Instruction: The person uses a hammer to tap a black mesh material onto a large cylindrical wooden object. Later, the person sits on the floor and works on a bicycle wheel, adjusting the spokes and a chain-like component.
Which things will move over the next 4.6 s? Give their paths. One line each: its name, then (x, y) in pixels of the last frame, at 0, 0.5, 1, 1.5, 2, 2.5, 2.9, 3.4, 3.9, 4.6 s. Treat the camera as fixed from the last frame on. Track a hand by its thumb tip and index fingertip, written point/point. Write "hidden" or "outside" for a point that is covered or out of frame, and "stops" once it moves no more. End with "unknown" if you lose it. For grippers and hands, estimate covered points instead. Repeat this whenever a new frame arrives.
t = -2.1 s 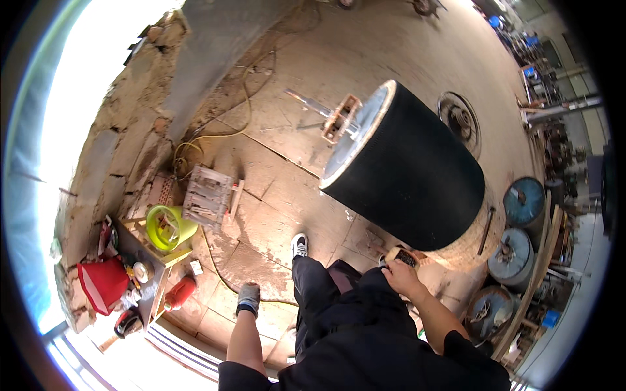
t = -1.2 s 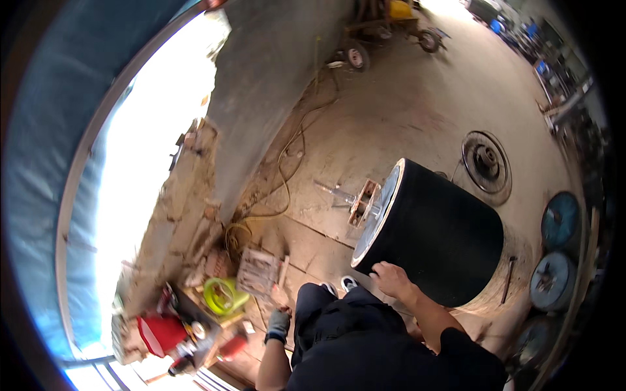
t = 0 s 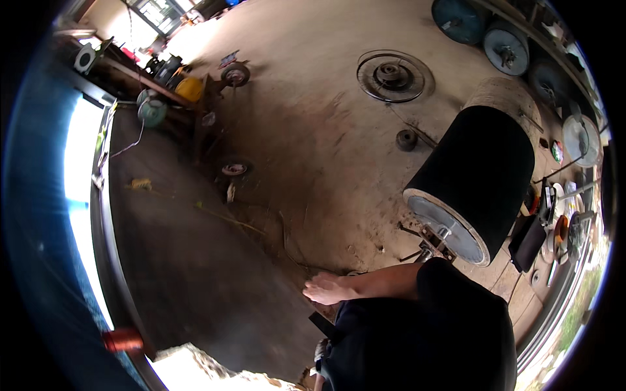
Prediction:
left hand: (326, 350)/(324, 351) (281, 270)/(281, 273) (272, 159)/(270, 158) (295, 110)/(292, 115) (321, 64)/(318, 65) (355, 73)/(355, 75) (346, 73)/(343, 75) (353, 70)/(352, 74) (368, 63)/(367, 63) (389, 69)/(392, 66)
right hand: (312, 300)/(313, 294) (327, 221)/(332, 221) (379, 212)/(382, 219) (384, 83)/(385, 88) (370, 91)/(371, 95) (386, 75)/(388, 76) (390, 93)/(392, 89) (389, 97)/(391, 94) stops

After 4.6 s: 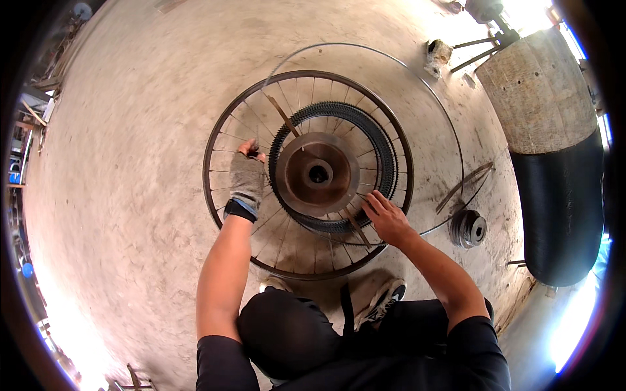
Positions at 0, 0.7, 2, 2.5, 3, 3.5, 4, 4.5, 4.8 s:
left hand: (263, 154)/(255, 139) (276, 162)/(255, 134) (272, 164)/(248, 140) (273, 165)/(247, 140) (277, 164)/(250, 141) (282, 169)/(254, 146) (284, 167)/(255, 145) (277, 171)/(250, 150) (280, 170)/(253, 150)

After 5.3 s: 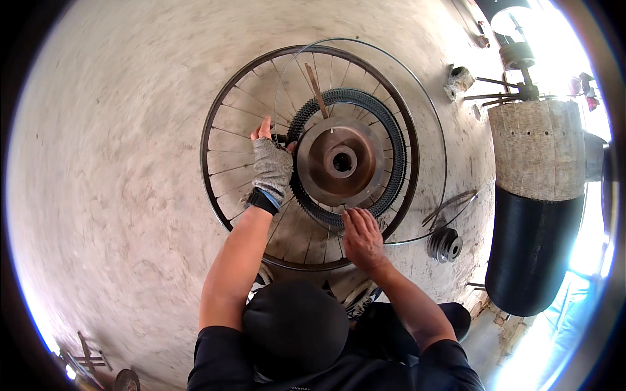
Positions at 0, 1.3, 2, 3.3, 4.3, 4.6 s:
large rusty metal pulley: (340, 161) (340, 161) (340, 161) (340, 161) (342, 153) (355, 163)
left hand: (291, 145)/(266, 116) (292, 138)/(271, 118) (284, 147)/(269, 115) (279, 136)/(269, 107) (287, 136)/(274, 107) (288, 135)/(276, 106)
right hand: (350, 232)/(347, 212) (324, 238)/(321, 218) (324, 237)/(317, 217) (317, 231)/(313, 207) (330, 199)/(328, 157) (353, 206)/(353, 153)

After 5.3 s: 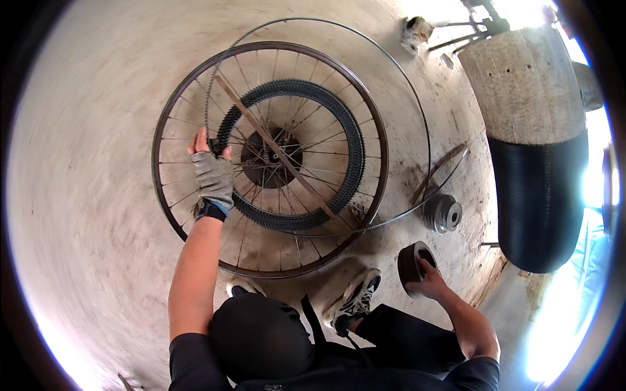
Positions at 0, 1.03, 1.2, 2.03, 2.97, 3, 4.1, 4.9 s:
flat rusty metal bar: (284, 156) (279, 147) (345, 161) (401, 253) stops
left hand: (226, 148)/(202, 126) (231, 148)/(205, 127) (227, 148)/(204, 128) (219, 145)/(198, 125) (217, 151)/(195, 131) (217, 152)/(195, 132) (233, 145)/(214, 126) (243, 140)/(242, 132)
right hand: (407, 286)/(418, 259) (335, 217)/(341, 214) (363, 225)/(370, 223) (412, 200)/(418, 199) (425, 175)/(431, 162) (425, 172)/(430, 160) (283, 286)/(276, 272) (217, 116)/(216, 123)

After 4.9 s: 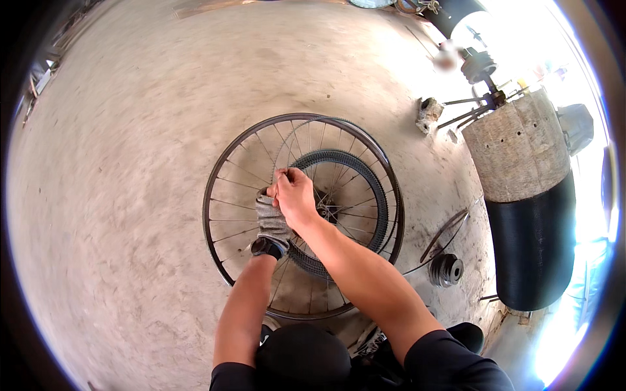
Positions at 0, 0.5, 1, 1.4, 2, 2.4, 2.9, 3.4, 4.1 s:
left hand: (288, 197)/(287, 190) (300, 202)/(290, 197) (296, 205)/(287, 197) (292, 204)/(284, 200) (294, 197)/(282, 200) (292, 197)/(283, 199) (290, 198)/(282, 197) (285, 202)/(278, 194) (269, 226)/(260, 211)
right hand: (279, 172)/(276, 177) (283, 158)/(281, 162) (299, 194)/(305, 182) (323, 262)/(329, 252) (326, 253)/(335, 250) (322, 258)/(330, 251) (316, 259)/(323, 253) (315, 259)/(319, 255) (314, 259)/(317, 257)

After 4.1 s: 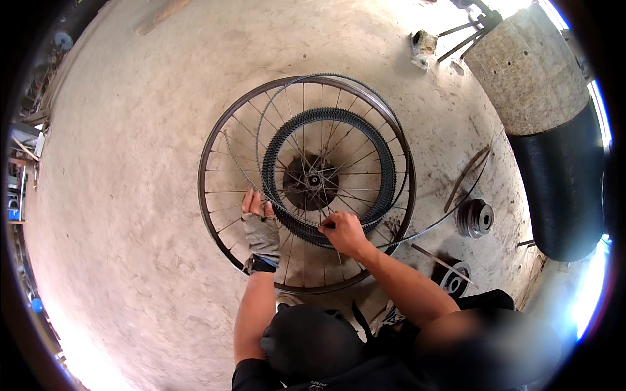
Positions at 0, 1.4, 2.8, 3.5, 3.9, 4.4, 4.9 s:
coil of toothed metal strip: (329, 177) (334, 187) (323, 189) (322, 183) (325, 181) (324, 176) (328, 174)
right hand: (322, 229)/(325, 226) (273, 271)/(273, 268) (586, 205)/(583, 204) (475, 154)/(466, 155) (416, 98)/(414, 106) (364, 77)/(362, 76) (334, 86)/(331, 88)

